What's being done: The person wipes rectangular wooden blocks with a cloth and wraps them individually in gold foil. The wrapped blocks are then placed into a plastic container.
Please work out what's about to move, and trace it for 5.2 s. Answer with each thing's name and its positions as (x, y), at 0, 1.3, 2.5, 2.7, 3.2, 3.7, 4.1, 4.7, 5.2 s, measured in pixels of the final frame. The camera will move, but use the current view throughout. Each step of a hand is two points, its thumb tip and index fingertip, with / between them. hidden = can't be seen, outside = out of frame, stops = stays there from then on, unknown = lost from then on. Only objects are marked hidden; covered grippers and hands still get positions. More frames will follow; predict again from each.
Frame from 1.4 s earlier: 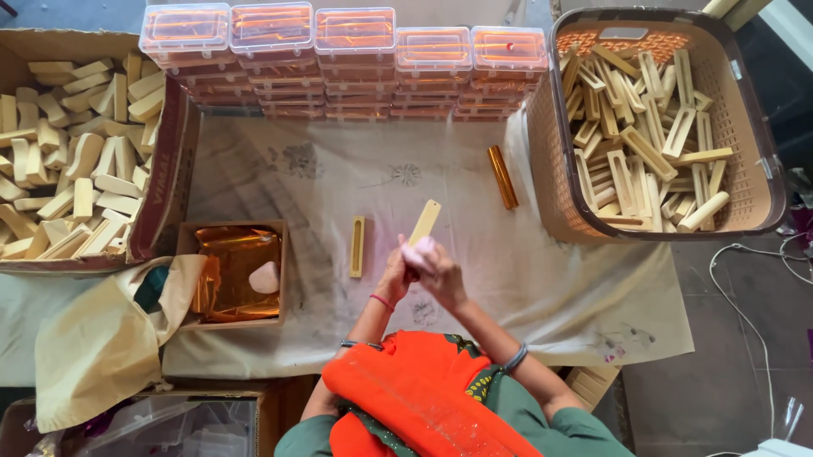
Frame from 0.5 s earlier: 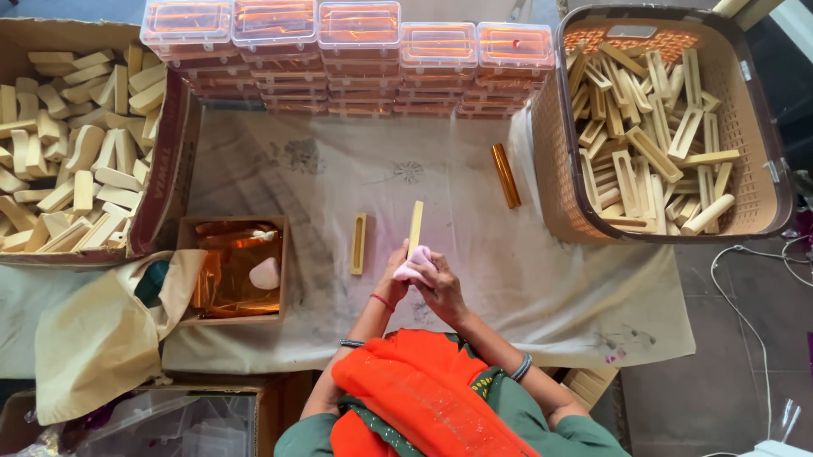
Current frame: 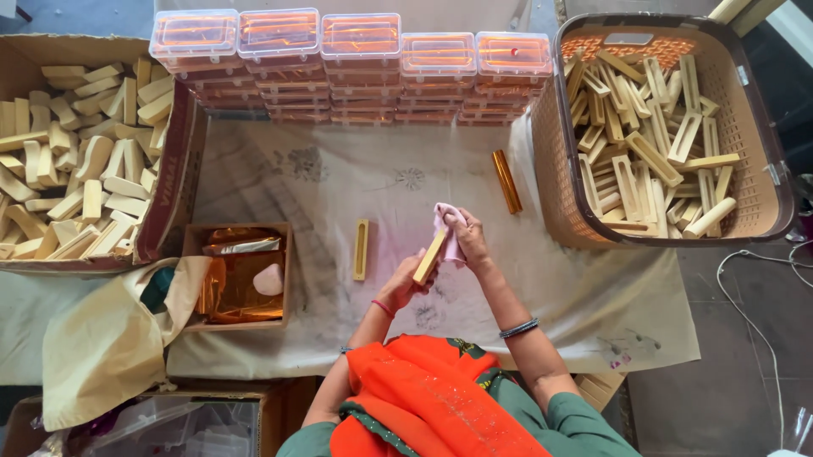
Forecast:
grooved wooden block: (431, 255) (410, 240) (420, 240) (428, 259) (408, 227) (408, 233) (414, 254) stops
pink wiping cloth: (448, 228) (421, 272) (423, 241) (435, 222) (416, 247) (421, 262) (424, 218) (446, 226) (422, 261)
left hand: (426, 248)/(429, 271) (386, 237)/(411, 239) (407, 244)/(420, 245) (414, 244)/(436, 260) (395, 229)/(415, 229) (395, 233)/(413, 237) (395, 234)/(420, 245) (404, 238)/(419, 251) (404, 236)/(414, 250)
right hand: (448, 215)/(441, 210) (424, 279)/(417, 271) (416, 249)/(421, 234) (436, 209)/(429, 209) (414, 255)/(416, 240) (417, 279)/(414, 260) (420, 222)/(424, 205) (442, 223)/(445, 210) (420, 275)/(413, 262)

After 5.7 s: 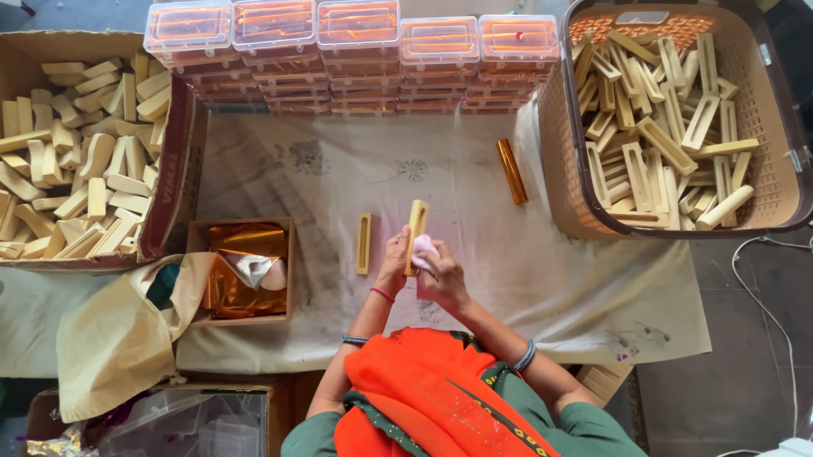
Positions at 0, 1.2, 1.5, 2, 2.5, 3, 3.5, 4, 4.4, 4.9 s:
grooved wooden block: (415, 236) (402, 304) (400, 284) (397, 247) (423, 239) stops
grooved wooden block: (363, 242) (363, 242) (363, 242) (363, 242) (363, 242) (383, 229) (412, 241) (427, 240) (432, 245) (419, 230)
pink wiping cloth: (426, 255) (437, 227) (444, 235) (425, 291) (467, 293) (436, 258) (435, 209) (429, 240) (456, 219) (415, 260)
left hand: (408, 226)/(423, 235) (418, 239)/(431, 250) (430, 248)/(435, 252) (407, 235)/(417, 244) (424, 245)/(409, 223) (379, 248)/(382, 254) (394, 243)/(412, 251) (405, 248)/(419, 263) (418, 247)/(430, 263) (388, 232)/(421, 233)
right hand: (424, 265)/(420, 252) (432, 215)/(431, 205) (444, 211)/(435, 215) (423, 291)/(418, 270) (462, 289)/(462, 278) (432, 263)/(431, 251) (425, 218)/(424, 207) (425, 256)/(420, 240) (453, 207)/(450, 202) (414, 275)/(412, 256)

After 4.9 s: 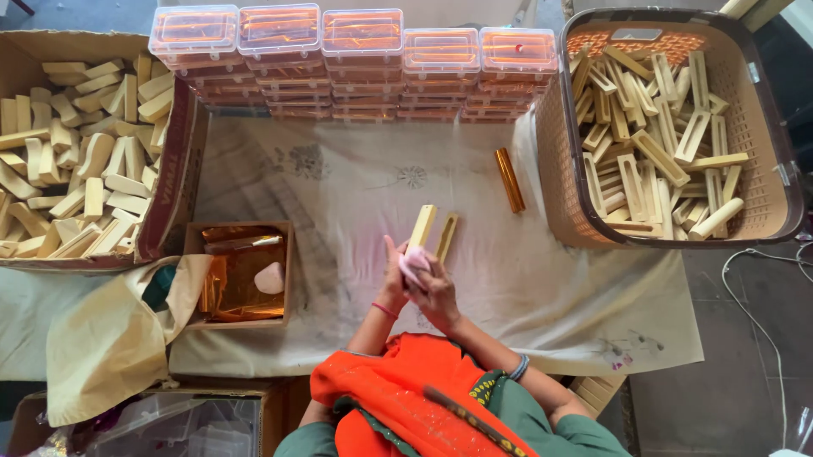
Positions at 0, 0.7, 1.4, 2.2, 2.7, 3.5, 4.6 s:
grooved wooden block: (420, 235) (422, 250) (419, 246) (417, 237) (408, 235) (409, 237) (426, 254)
pink wiping cloth: (415, 265) (447, 217) (435, 235) (427, 256) (436, 271) (440, 273) (443, 231)
left hand: (388, 237)/(421, 238) (410, 247)/(421, 264) (406, 242)/(420, 263) (403, 241)/(417, 249) (390, 236)/(410, 246) (391, 234)/(413, 246) (416, 248)/(431, 260)
right hand: (414, 280)/(412, 261) (441, 230)/(438, 218) (429, 251)/(424, 241) (420, 264)/(418, 253) (434, 271)/(425, 260) (435, 270)/(434, 265) (436, 226)/(443, 219)

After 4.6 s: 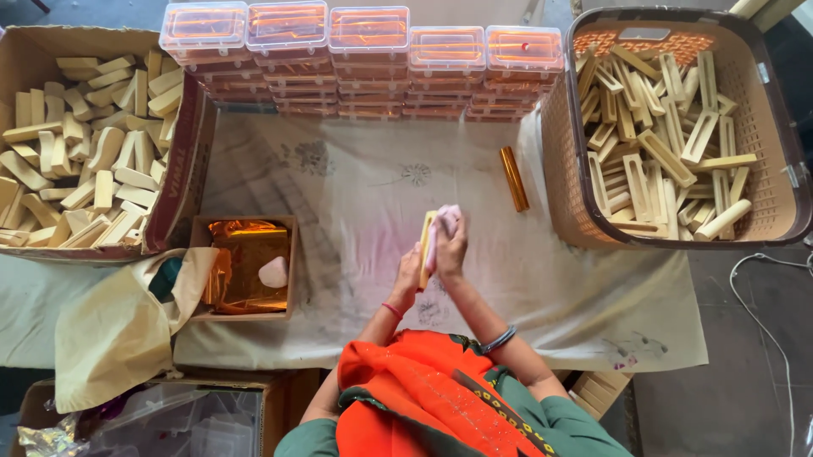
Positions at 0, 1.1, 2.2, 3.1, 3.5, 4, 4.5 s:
grooved wooden block: (450, 226) (450, 226) (459, 214) (381, 189) (376, 191) (377, 190) (398, 171)
grooved wooden block: (427, 249) (430, 244) (427, 224) (422, 232) (426, 233) (427, 234) (443, 210)
pink wiping cloth: (445, 226) (547, 254) stops
left hand: (418, 243)/(432, 256) (426, 250)/(430, 249) (409, 240)/(395, 221) stops
right hand: (438, 221)/(444, 214) (485, 258)/(490, 243) (490, 259)/(499, 239) (452, 233)/(442, 216) (445, 234)/(434, 218) (445, 236)/(435, 218) (459, 214)/(453, 194)

